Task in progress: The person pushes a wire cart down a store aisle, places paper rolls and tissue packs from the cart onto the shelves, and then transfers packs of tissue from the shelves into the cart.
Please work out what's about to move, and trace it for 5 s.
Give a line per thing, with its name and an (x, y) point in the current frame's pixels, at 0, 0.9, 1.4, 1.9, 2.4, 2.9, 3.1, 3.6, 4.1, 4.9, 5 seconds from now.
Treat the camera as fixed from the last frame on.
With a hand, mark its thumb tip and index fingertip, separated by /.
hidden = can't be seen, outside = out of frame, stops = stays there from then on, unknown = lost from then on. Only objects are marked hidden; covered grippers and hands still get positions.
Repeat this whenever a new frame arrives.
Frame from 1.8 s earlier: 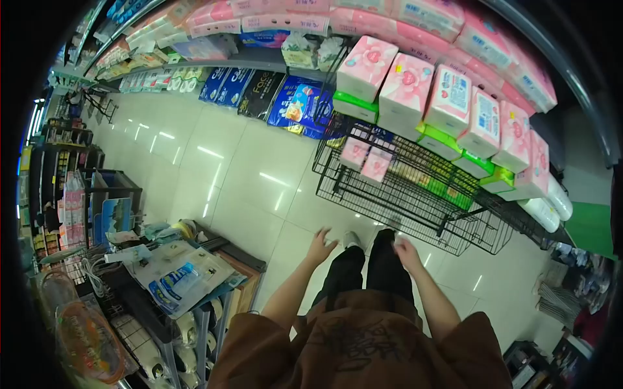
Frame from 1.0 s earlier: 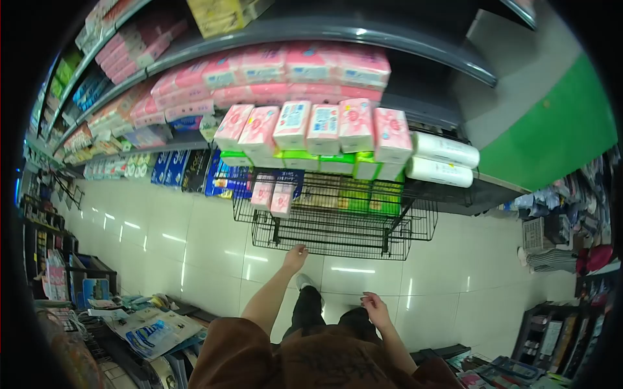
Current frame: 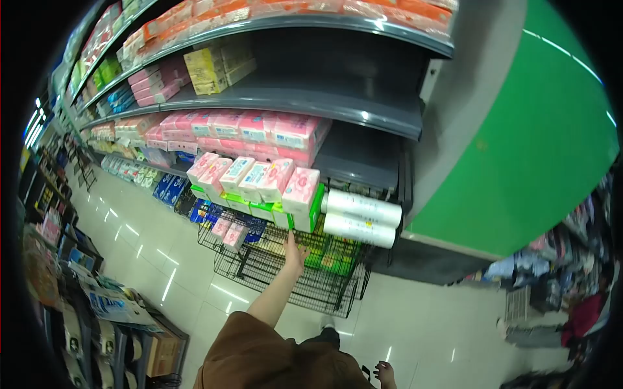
black wire cart: (292, 238) (277, 227) (294, 234) (277, 230) (274, 229) (251, 230) (247, 227) (218, 221) (192, 211) (157, 208) (152, 207)
left hand: (292, 234)/(290, 240) (291, 235)/(299, 238) (297, 240)/(308, 242) (306, 233)/(301, 246) (303, 233)/(299, 238) (275, 239)/(277, 244) (268, 238)/(269, 245) (226, 234)/(231, 241) (188, 215)/(193, 220) (154, 216)/(157, 222) (151, 214)/(152, 221)
right hand: (377, 363)/(379, 361) (399, 201)/(399, 193) (398, 195)/(392, 192) (354, 172)/(349, 168) (346, 179)/(342, 175) (314, 187)/(307, 183) (303, 188)/(298, 183) (262, 183)/(259, 180) (220, 180)/(220, 177) (179, 176)/(178, 175) (173, 178)/(172, 176)

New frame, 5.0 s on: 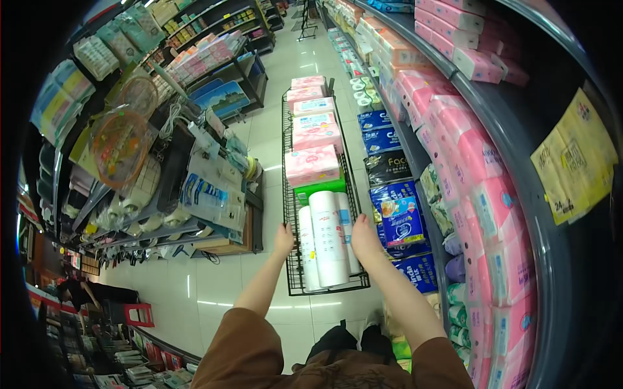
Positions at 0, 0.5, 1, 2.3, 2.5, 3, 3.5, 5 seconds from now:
black wire cart: (319, 187) (288, 128) (279, 89) (284, 41) (288, 36) (290, 26) (285, 22) (294, 11)
left hand: (290, 223)/(287, 228) (269, 183)/(269, 190) (266, 127)/(267, 133) (274, 55)/(275, 60) (279, 52)/(279, 56) (280, 41)/(279, 44) (277, 32)/(277, 35) (289, 17)/(289, 19)
right hand: (360, 229)/(363, 219) (322, 157)/(326, 146) (307, 102)/(314, 95) (304, 45)/(307, 43) (304, 38)/(307, 36) (301, 28)/(303, 27) (296, 23)/(299, 22) (303, 11)/(305, 10)

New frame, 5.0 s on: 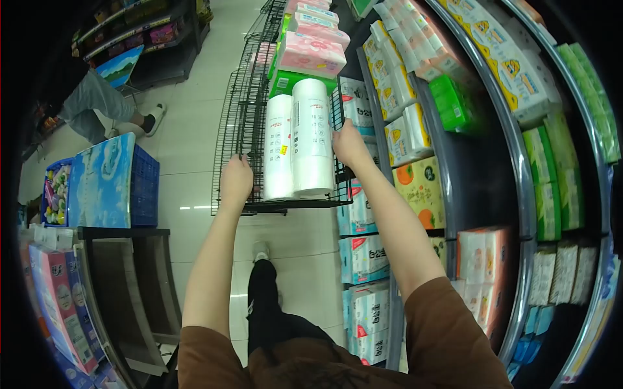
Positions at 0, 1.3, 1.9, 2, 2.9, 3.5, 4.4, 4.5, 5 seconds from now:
black wire cart: (287, 102) (298, 85) (312, 96) (314, 92) (314, 97) (301, 93) (309, 98) stops
left hand: (244, 155)/(241, 163) (254, 110)/(251, 94) (277, 135)/(273, 116) (279, 137)/(276, 117) (269, 142)/(263, 121) (263, 140)/(257, 118) (273, 137)/(267, 123) (277, 135)/(271, 120) (268, 140)/(261, 122)
right hand: (335, 134)/(344, 125) (344, 117)/(351, 102) (358, 125)/(359, 122) (362, 127)/(362, 125) (358, 135)/(360, 129) (346, 130)/(355, 124) (355, 131)/(362, 121) (354, 145)/(366, 131) (311, 171)/(350, 152)

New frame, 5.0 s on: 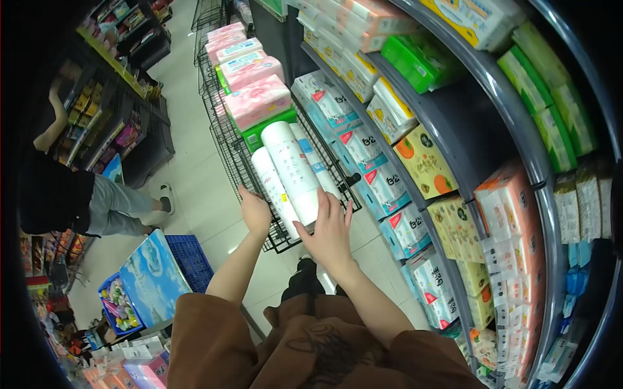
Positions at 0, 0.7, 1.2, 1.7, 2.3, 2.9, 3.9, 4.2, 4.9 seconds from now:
white paper roll: (294, 172) (425, 281) (350, 299) (459, 165) (469, 92) stops
white paper roll with blue label: (315, 162) (315, 162) (315, 162) (315, 162) (315, 162) (315, 162) (298, 160) (311, 170) (470, 112)
left hand: (256, 198)/(242, 184) (262, 198)/(241, 185) (262, 196)/(243, 184) (263, 194)/(244, 183) (265, 191)/(245, 184) (264, 192)/(244, 182) (278, 190)/(264, 186) (267, 195)/(260, 189) (266, 198)/(261, 190)
right hand: (299, 223)/(325, 189) (470, 292)/(472, 273) (360, 317)/(339, 301) (466, 163)/(454, 165) (461, 89)/(488, 95) (387, 148)/(390, 135) (302, 190)/(321, 164) (333, 186)/(331, 178) (455, 115)/(474, 114)

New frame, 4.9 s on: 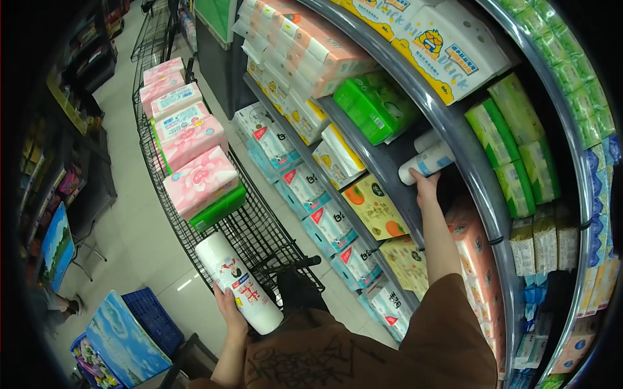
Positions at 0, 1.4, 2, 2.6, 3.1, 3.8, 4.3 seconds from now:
black wire cart: (219, 204) (219, 204) (219, 202) (217, 203) (219, 197) (223, 192) (214, 200)
white paper roll with blue label: (427, 162) hidden hidden (445, 178) (431, 174) hidden hidden
white paper roll with yellow sticker: (239, 283) (407, 173) (418, 147) (420, 152) stops
left hand: (226, 290)/(217, 275) (310, 290)/(310, 261) (238, 285)/(238, 268) (246, 274)/(244, 258) (256, 286)/(255, 274) (254, 285)/(253, 271) (211, 264)/(202, 251)
right hand: (412, 168)/(431, 163) (398, 188)/(403, 179) (405, 154)/(424, 148) (417, 181)/(429, 177) (438, 165)/(437, 166) (420, 155)/(428, 149) (421, 194)/(426, 188)

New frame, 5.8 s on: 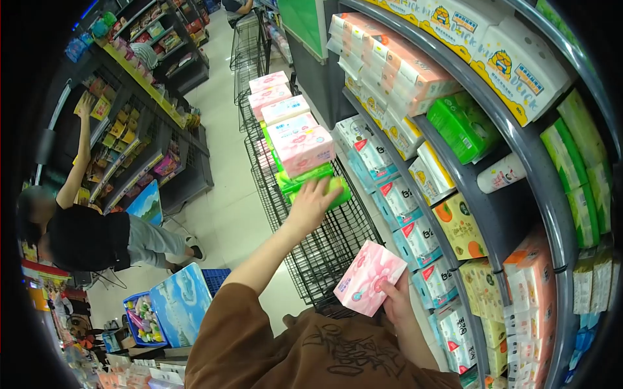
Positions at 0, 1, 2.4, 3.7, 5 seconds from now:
black wire cart: (311, 199) (311, 199) (311, 199) (338, 195) (310, 232)
pink floral tissue pack: (370, 278) (414, 281) (518, 205) stops
pink floral tissue pack: (307, 150) (372, 265) (446, 276) (531, 222) (540, 261)
left hand: (323, 209)/(338, 186) (369, 277)/(349, 244) (414, 293)/(423, 268) (388, 272)/(391, 262) (324, 321)/(325, 314)
right hand: (380, 283)/(392, 260) (418, 282)/(426, 261) (422, 302)/(460, 271) (519, 208)/(525, 202) (361, 314)/(367, 310)

